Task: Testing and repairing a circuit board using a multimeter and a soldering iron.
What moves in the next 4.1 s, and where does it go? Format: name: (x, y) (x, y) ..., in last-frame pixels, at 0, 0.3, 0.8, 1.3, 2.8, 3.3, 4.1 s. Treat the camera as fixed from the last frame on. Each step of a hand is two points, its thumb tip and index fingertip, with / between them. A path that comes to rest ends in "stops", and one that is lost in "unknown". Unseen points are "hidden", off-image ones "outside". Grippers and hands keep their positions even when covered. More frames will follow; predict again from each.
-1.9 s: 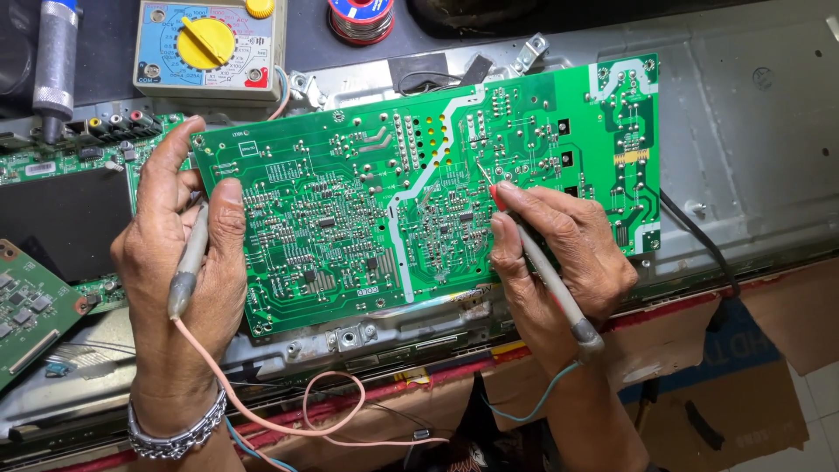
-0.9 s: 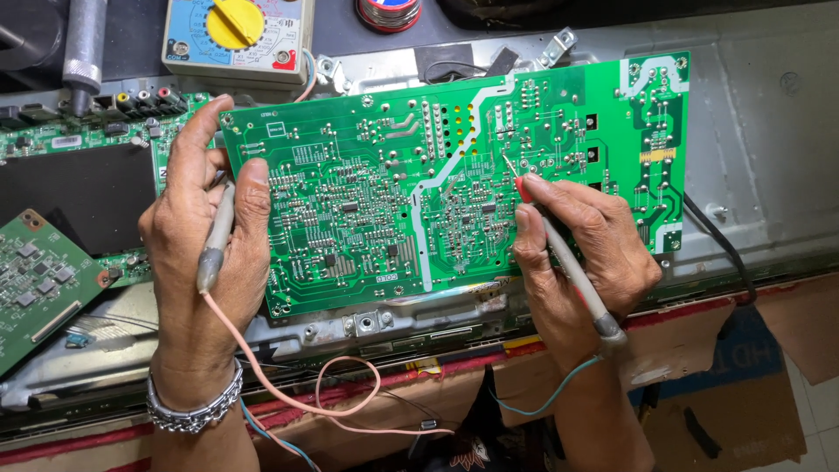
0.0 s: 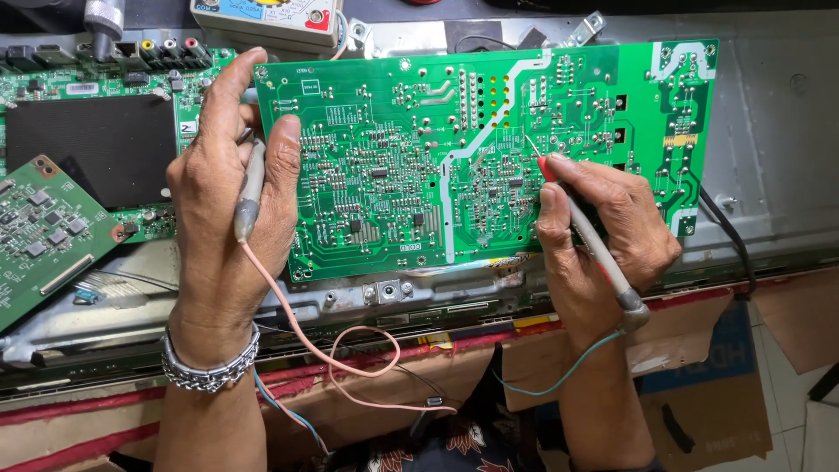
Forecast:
red-tipped gray multimeter probe with blue wire: (591, 240) (589, 241) (589, 243) (586, 248) (593, 262) (599, 265) (575, 273)
right hand: (551, 184)/(552, 163) (549, 189)/(549, 167) (548, 190)/(548, 167) (543, 193)/(544, 172) (546, 204)/(532, 201) (560, 205)/(536, 205) (538, 211)/(526, 206)

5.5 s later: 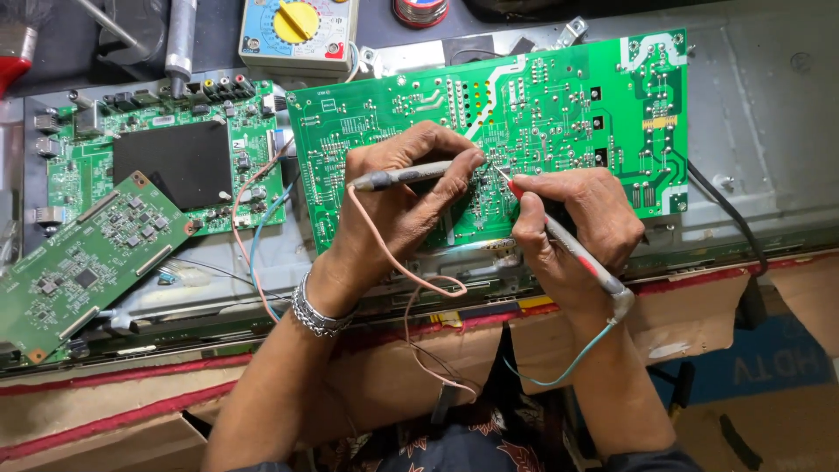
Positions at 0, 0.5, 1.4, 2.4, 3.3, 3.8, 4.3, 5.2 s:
large green circuit board with white stripe: (492, 142) (492, 142) (492, 142) (489, 159) (486, 156) stops
red-tipped gray multimeter probe with blue wire: (570, 244) (566, 239) (758, 257) (731, 199) stops
gray multimeter probe with pink wire: (413, 173) (414, 178) (265, 163) (285, 159) stops
left hand: (480, 157)/(471, 163) (475, 164)/(471, 165) (291, 93)/(303, 81) (304, 118)/(304, 90) stops
right hand: (534, 189)/(520, 187) (532, 186)/(519, 187) (769, 183)/(747, 147) (712, 136)/(701, 123) (707, 136)/(705, 125) stops

